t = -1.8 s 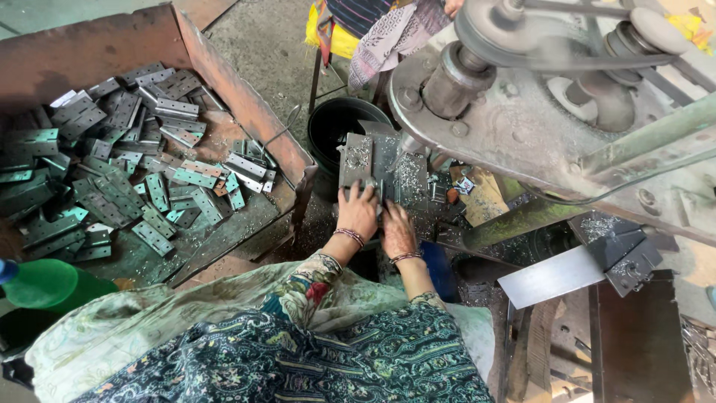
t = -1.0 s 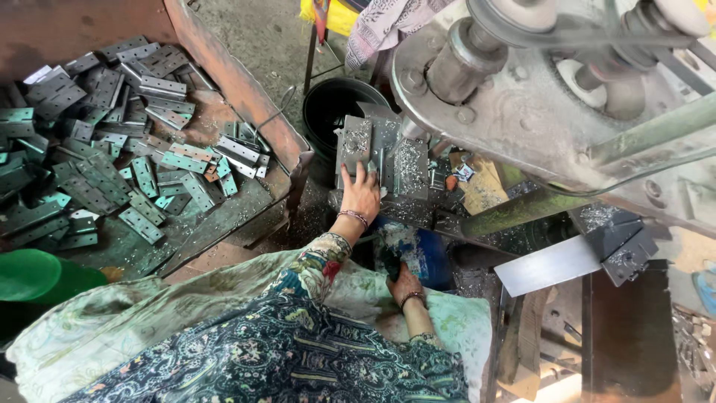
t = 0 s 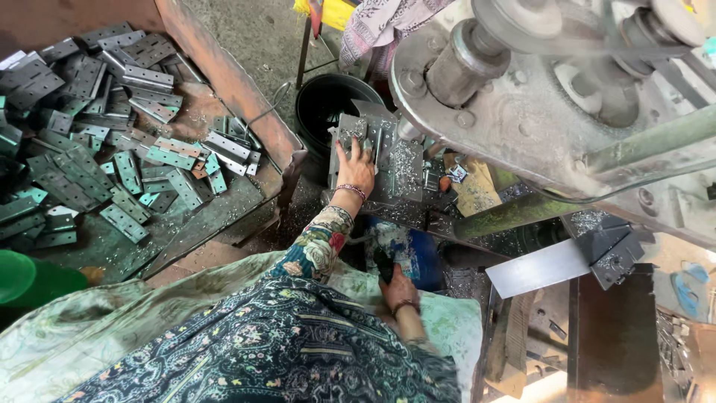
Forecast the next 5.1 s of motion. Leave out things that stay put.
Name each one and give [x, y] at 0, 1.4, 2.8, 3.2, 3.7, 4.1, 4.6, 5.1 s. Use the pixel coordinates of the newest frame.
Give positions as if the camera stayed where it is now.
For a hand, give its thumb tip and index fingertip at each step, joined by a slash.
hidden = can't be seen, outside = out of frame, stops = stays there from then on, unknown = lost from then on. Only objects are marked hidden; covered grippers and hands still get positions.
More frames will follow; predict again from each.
cloth-wrapped machine lever handle: [385, 265] [399, 243] [391, 246] [391, 246] [391, 250] [389, 241] [375, 238] [386, 242]
steel hinge with holes: hidden [177, 183] [378, 175] stops
left hand: [374, 166]/[372, 153] [203, 186]/[180, 180] [378, 216]/[380, 196] [379, 207]/[376, 190] [376, 215]/[376, 195] [375, 210]/[375, 192] [365, 207]/[368, 187] [362, 213]/[364, 202]
right hand: [382, 277]/[399, 259] [401, 265]/[414, 247] [388, 267]/[401, 253] [387, 269]/[401, 255] [389, 270]/[404, 253] [386, 260]/[401, 229] [379, 234]/[384, 193] [374, 240]/[384, 199]

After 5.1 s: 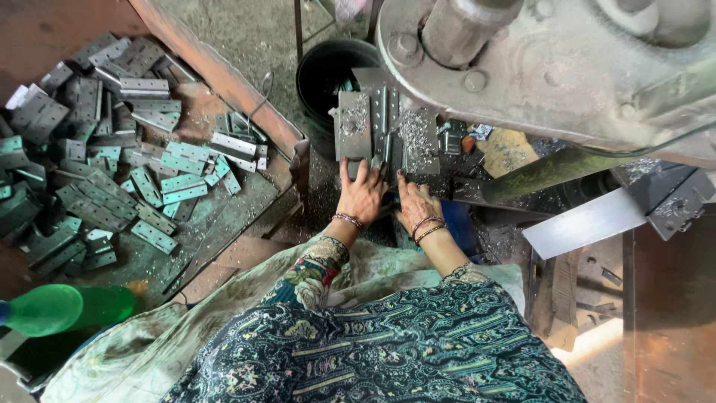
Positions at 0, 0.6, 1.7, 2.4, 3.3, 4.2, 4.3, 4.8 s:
cloth-wrapped machine lever handle: [408, 217] [423, 222] [431, 226] stops
left hand: [380, 190]/[381, 177] [381, 183]/[375, 154] [369, 214]/[360, 188] [334, 229]/[331, 203] [361, 247]/[362, 221] [371, 244]/[367, 220] [371, 242]/[365, 219] [363, 250]/[359, 227]
right hand: [397, 215]/[401, 171] [422, 246]/[438, 213] [498, 328]/[531, 314] [544, 342]/[543, 326] [485, 365]/[487, 357] [475, 337]/[478, 329] [474, 335]/[478, 328] [473, 346]/[478, 337]

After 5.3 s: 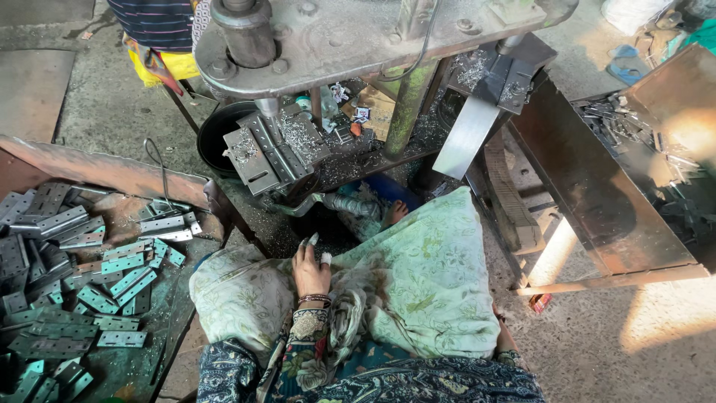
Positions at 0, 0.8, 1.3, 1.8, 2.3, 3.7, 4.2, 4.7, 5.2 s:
cloth-wrapped machine lever handle: [352, 207] [352, 207] [352, 207] [352, 207] [352, 207] [363, 239] [360, 215] [362, 225] [355, 210]
steel hinge with holes: [281, 163] [281, 163] [281, 163] [281, 163] [283, 164] [278, 155] [280, 156] [280, 149] [277, 149]
left hand: [324, 258]/[309, 244] [321, 252]/[306, 236] [314, 255]/[299, 237] [291, 216]/[279, 195] [301, 189]/[286, 175] [292, 182]/[289, 182] [291, 184]/[287, 183] [290, 176]/[285, 173] [293, 175]/[287, 176]
right hand: [454, 291]/[458, 282] [450, 286]/[453, 275] [444, 278]/[449, 266] [453, 242]/[459, 225] [355, 223]/[354, 192] [368, 253]/[367, 228] [366, 235]/[367, 208] [371, 244]/[373, 222] [364, 230]/[366, 209]

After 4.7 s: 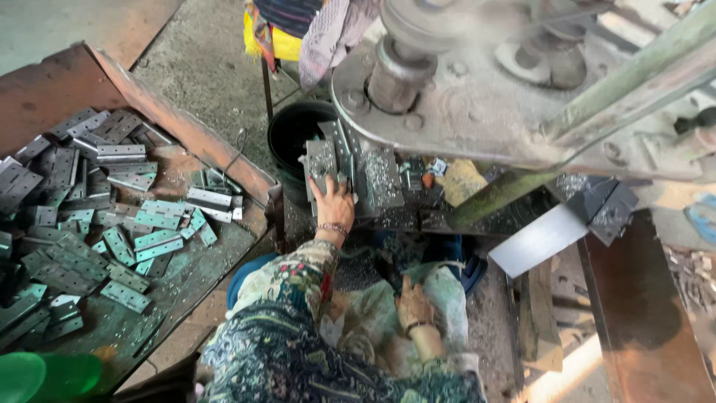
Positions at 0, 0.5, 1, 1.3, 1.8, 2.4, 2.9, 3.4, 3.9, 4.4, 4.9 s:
cloth-wrapped machine lever handle: [395, 275] [398, 262] [397, 259] [393, 278] [397, 260] [396, 259] [390, 277] [388, 278] [397, 260] stops
steel hinge with holes: [351, 171] [349, 170] [349, 174] [350, 172] [350, 172] [349, 164] [350, 161] [351, 151] [349, 156] [361, 191] [358, 191]
left hand: [349, 201]/[345, 194] [352, 201]/[345, 197] [344, 199]/[341, 195] [345, 197]/[348, 180] [348, 196]/[343, 194] [347, 191]/[342, 187] [348, 192]/[344, 186] [349, 178]/[346, 164] [350, 187]/[346, 178] [346, 219]/[345, 208] [353, 209]/[354, 197]
right hand: [396, 298]/[406, 276] [397, 285]/[407, 263] [399, 275]/[407, 254] [392, 295]/[403, 270] [399, 279]/[404, 255] [402, 280]/[407, 253] [391, 293]/[401, 266] [387, 294]/[398, 269] [399, 277]/[405, 250] stops

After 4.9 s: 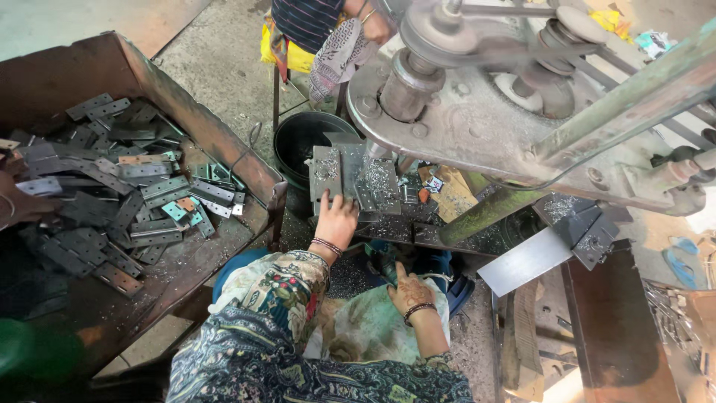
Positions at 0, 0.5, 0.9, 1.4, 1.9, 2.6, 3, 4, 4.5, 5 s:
cloth-wrapped machine lever handle: [390, 268] [386, 262] [386, 262] [386, 262] [379, 253] [392, 269] [381, 287] [390, 275] [390, 270] [385, 285]
steel hinge with holes: [357, 199] [369, 204] [383, 206] [362, 204] [355, 195] [353, 189] [354, 189] [353, 171] stops
left hand: [351, 216]/[353, 205] [344, 206]/[343, 199] [359, 210]/[362, 204] [336, 203]/[335, 185] [355, 219]/[351, 211] [350, 211]/[346, 203] [353, 214]/[348, 202] [352, 202]/[346, 192] [355, 212]/[349, 205] [358, 210]/[350, 204]
right hand: [388, 287]/[400, 261] [389, 228]/[393, 212] [398, 218]/[408, 209] [379, 221]/[380, 211] [382, 262]/[390, 240] [394, 288]/[405, 266] [381, 304]/[392, 284] [390, 299]/[396, 272] [395, 292]/[402, 263] [387, 305]/[395, 279]

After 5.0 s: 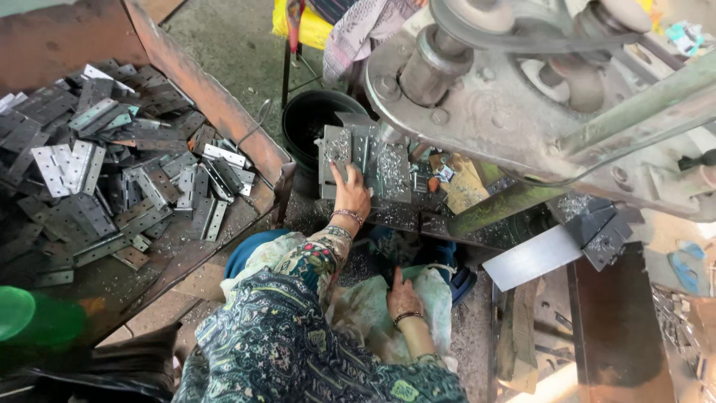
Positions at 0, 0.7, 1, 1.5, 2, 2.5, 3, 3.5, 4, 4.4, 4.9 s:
cloth-wrapped machine lever handle: [389, 272] [391, 273] [397, 264] [388, 278] [400, 258] [390, 273] [400, 246] [405, 248] [394, 249] [393, 252] [392, 256]
steel hinge with holes: hidden hidden hidden hidden hidden hidden hidden [218, 209] [259, 171] [364, 185] [364, 179]
left hand: [366, 194]/[358, 188] [368, 190]/[360, 183] [368, 188]/[359, 180] [371, 195]/[362, 191] [365, 185]/[359, 176] [359, 182]/[357, 166] [241, 208]/[232, 200] [217, 217]/[193, 202] [267, 183]/[258, 159] [357, 199]/[359, 188] [367, 211]/[368, 193]
right hand: [389, 291]/[398, 266] [391, 291]/[400, 267] [397, 285]/[406, 256] [388, 290]/[397, 265] [401, 279]/[408, 253] [386, 285]/[400, 256] [404, 266]/[412, 238] [411, 270]/[415, 241] [400, 272]/[406, 243] stops

